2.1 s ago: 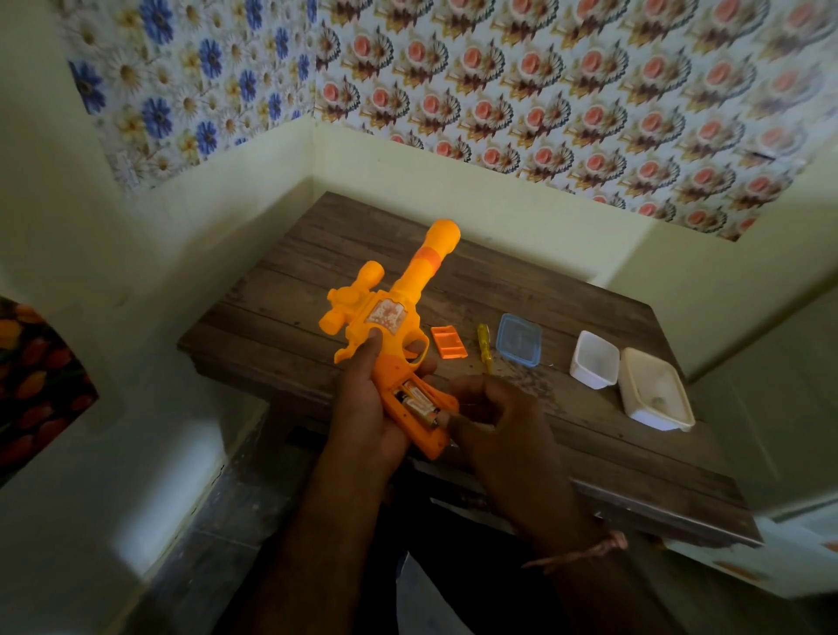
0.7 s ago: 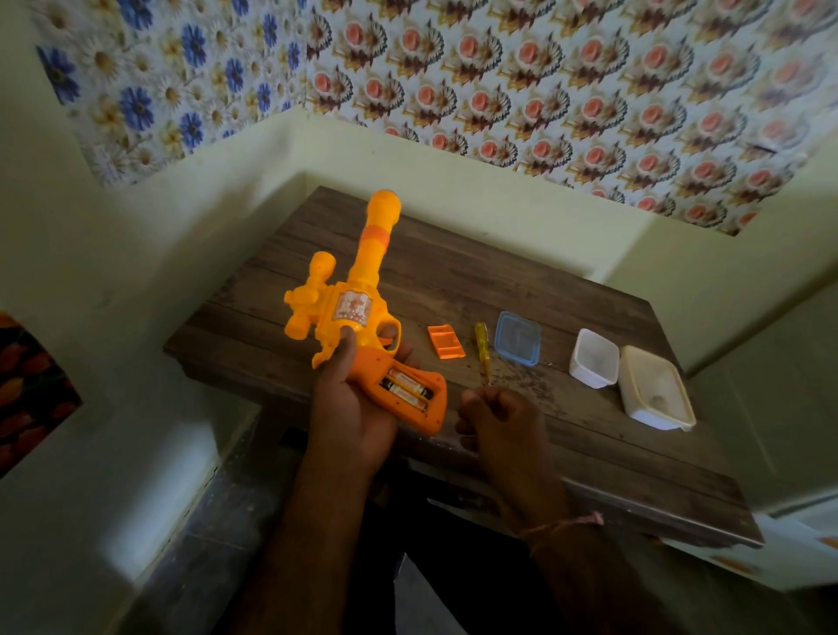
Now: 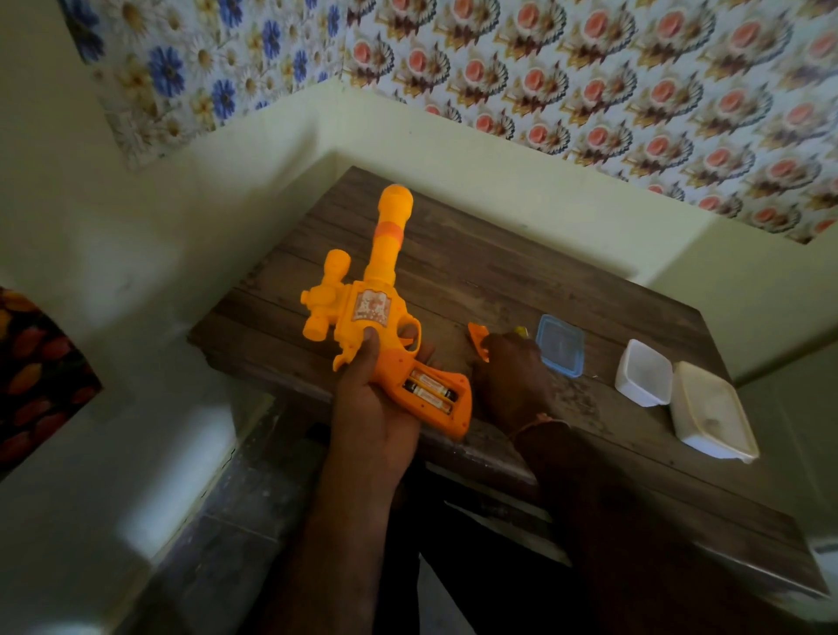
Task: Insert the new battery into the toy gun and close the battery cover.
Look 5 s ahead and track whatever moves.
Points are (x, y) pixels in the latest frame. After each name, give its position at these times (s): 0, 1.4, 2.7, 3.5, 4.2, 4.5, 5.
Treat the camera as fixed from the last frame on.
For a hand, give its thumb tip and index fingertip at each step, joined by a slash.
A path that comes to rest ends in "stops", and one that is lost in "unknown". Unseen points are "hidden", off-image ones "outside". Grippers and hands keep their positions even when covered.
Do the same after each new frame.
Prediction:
orange and yellow toy gun: (375, 313) (380, 317) (392, 317) (398, 316) (406, 322) (392, 317) (400, 315)
orange battery cover: (479, 340) (431, 410) (430, 418) (439, 413) (453, 410) (445, 397) (450, 398)
left hand: (378, 332)/(391, 324) (384, 334)/(415, 336) (392, 334)/(424, 335) (400, 333)/(431, 338) (409, 340)/(427, 338) (397, 341)/(411, 327) (399, 339)/(407, 323)
right hand: (474, 354)/(486, 342) (418, 432)/(436, 380) (417, 440)/(433, 373) (428, 432)/(437, 373) (443, 431)/(460, 378) (576, 412)/(576, 388) (588, 397)/(583, 373)

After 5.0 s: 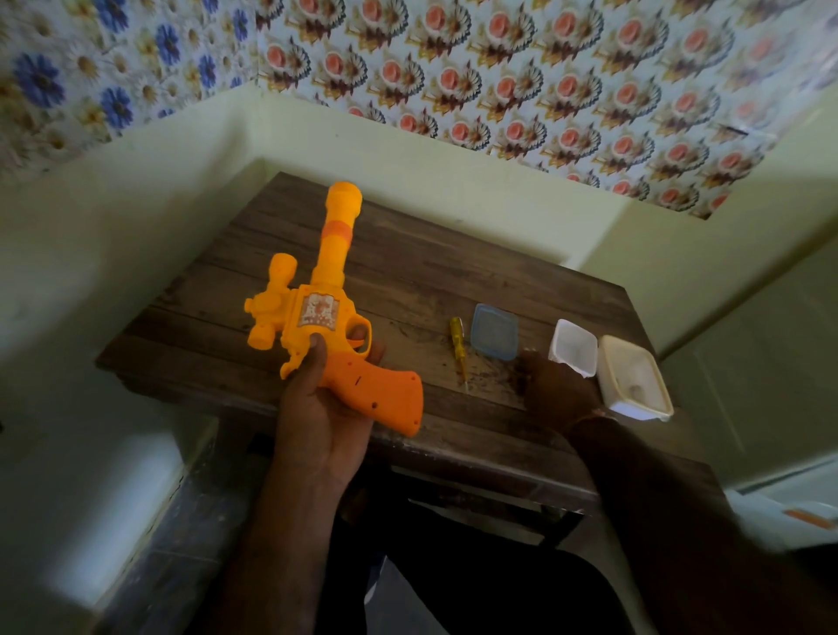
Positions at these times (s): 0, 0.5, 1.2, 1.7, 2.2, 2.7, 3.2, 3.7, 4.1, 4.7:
right hand: (522, 377)/(517, 356) (494, 402)/(506, 389) (518, 383)/(510, 374) (500, 396)/(505, 384) (498, 397)/(502, 382) (502, 392)/(502, 392) (517, 396)/(508, 387) (516, 395)/(509, 391) (498, 402)/(511, 384) (506, 394)/(508, 383)

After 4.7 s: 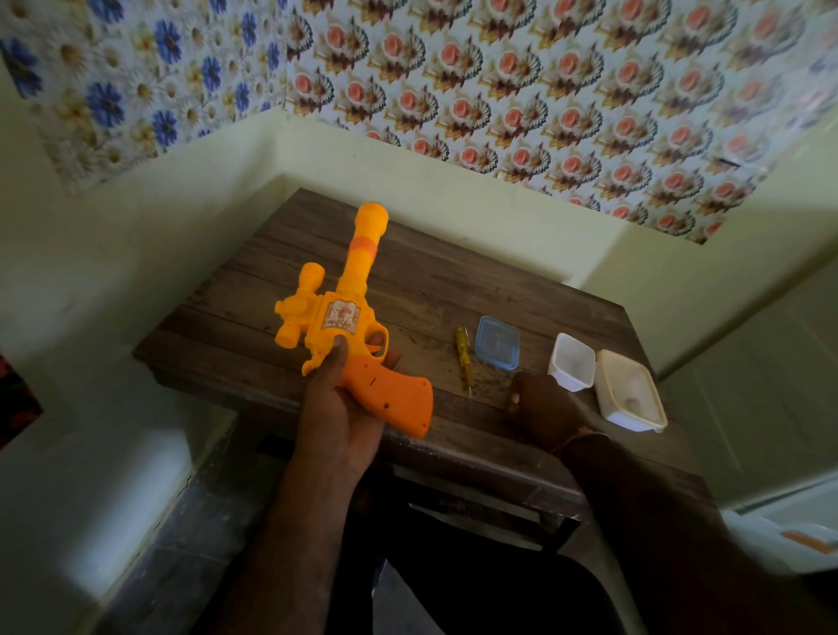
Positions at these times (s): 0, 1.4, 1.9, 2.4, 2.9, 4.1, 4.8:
yellow screwdriver: (463, 354) (463, 354) (463, 354) (463, 354) (463, 354) (461, 347) (445, 375)
left hand: (345, 340)/(355, 326) (363, 334)/(373, 333) (367, 338)/(372, 334) (363, 337)/(368, 332) (352, 339)/(367, 327) (335, 340)/(343, 329) (338, 338)/(350, 332)
right hand: (507, 400)/(509, 390) (381, 408)/(381, 374) (375, 397)/(374, 342) (382, 399)/(380, 372) (386, 398)/(408, 367) (465, 372)/(477, 358) (404, 388)/(398, 380)

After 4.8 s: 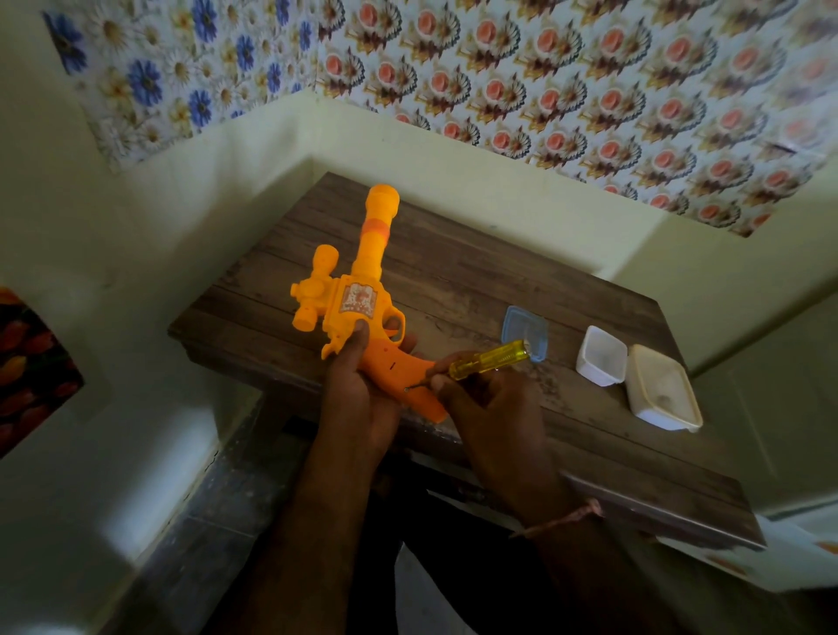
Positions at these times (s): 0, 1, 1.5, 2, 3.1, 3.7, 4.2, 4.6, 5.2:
yellow screwdriver: (479, 363) (456, 363) (448, 355) (450, 337) (450, 359) (449, 363) (449, 351) stops
right hand: (435, 375)/(428, 366) (417, 375)/(417, 374) (409, 373)/(430, 382) (407, 370)/(468, 258) (426, 355)/(460, 344) (436, 367)/(436, 347) (429, 350)/(446, 334) (426, 352)/(446, 338) (432, 355)/(442, 340)

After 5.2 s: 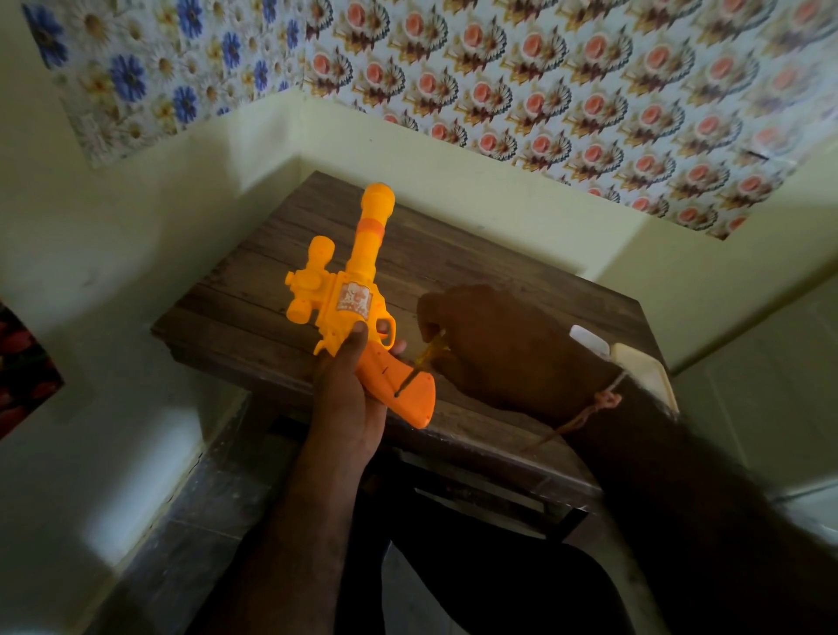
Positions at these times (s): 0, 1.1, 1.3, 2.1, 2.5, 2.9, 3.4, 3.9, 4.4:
right hand: (419, 353)/(429, 339) (405, 356)/(428, 342) (421, 361)/(416, 339) (408, 350)/(429, 335) (414, 360)/(417, 327) (417, 363)/(422, 342) (408, 358)/(414, 339) (415, 356)/(430, 348) (410, 365)/(409, 338)

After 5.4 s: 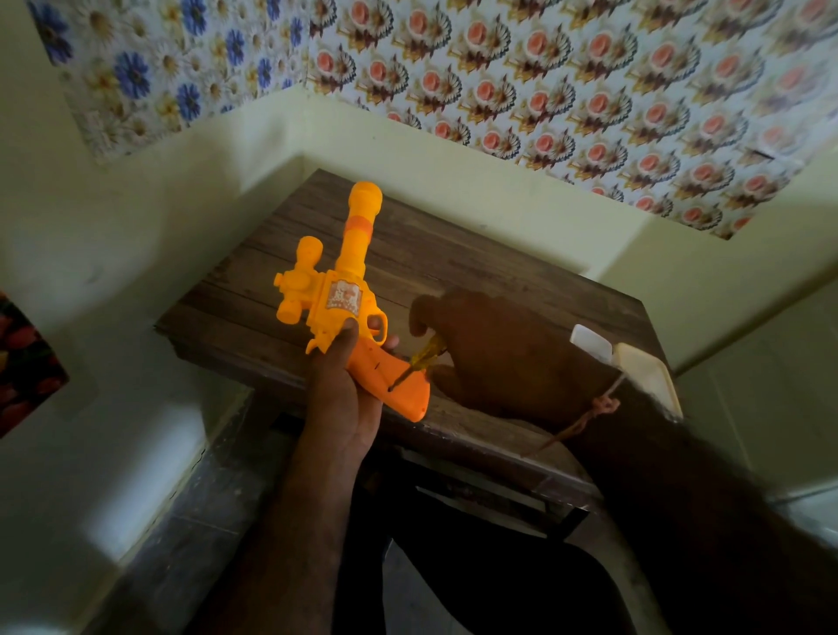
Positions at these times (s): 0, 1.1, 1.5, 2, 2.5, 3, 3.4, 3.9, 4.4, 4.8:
orange and yellow toy gun: (346, 304) (343, 304) (344, 304) (348, 304) (349, 305) (350, 304) (345, 302) (347, 306) (333, 283) (328, 284)
orange battery cover: (392, 376) (390, 376) (391, 377) (392, 378) (393, 378) (392, 378) (390, 375) (389, 379) (370, 342) (356, 339)
yellow screwdriver: (427, 352) (424, 361) (427, 355) (428, 360) (421, 371) (422, 373) (465, 332) (429, 369) (409, 333) (393, 332)
left hand: (356, 320)/(352, 312) (353, 322)/(351, 314) (360, 320)/(352, 311) (359, 323)/(354, 313) (361, 321)/(356, 312) (360, 322)/(356, 315) (351, 321)/(350, 311) (353, 324)/(366, 316) (327, 302)/(342, 306) (319, 322)/(319, 321)
right hand: (417, 363)/(413, 336) (407, 359)/(426, 342) (403, 360)/(429, 340) (415, 372)/(420, 346) (402, 361)/(434, 353) (402, 359)/(438, 352) (462, 340)/(479, 352) (391, 423)/(415, 355) (373, 376)/(396, 329) (356, 372)/(382, 329)

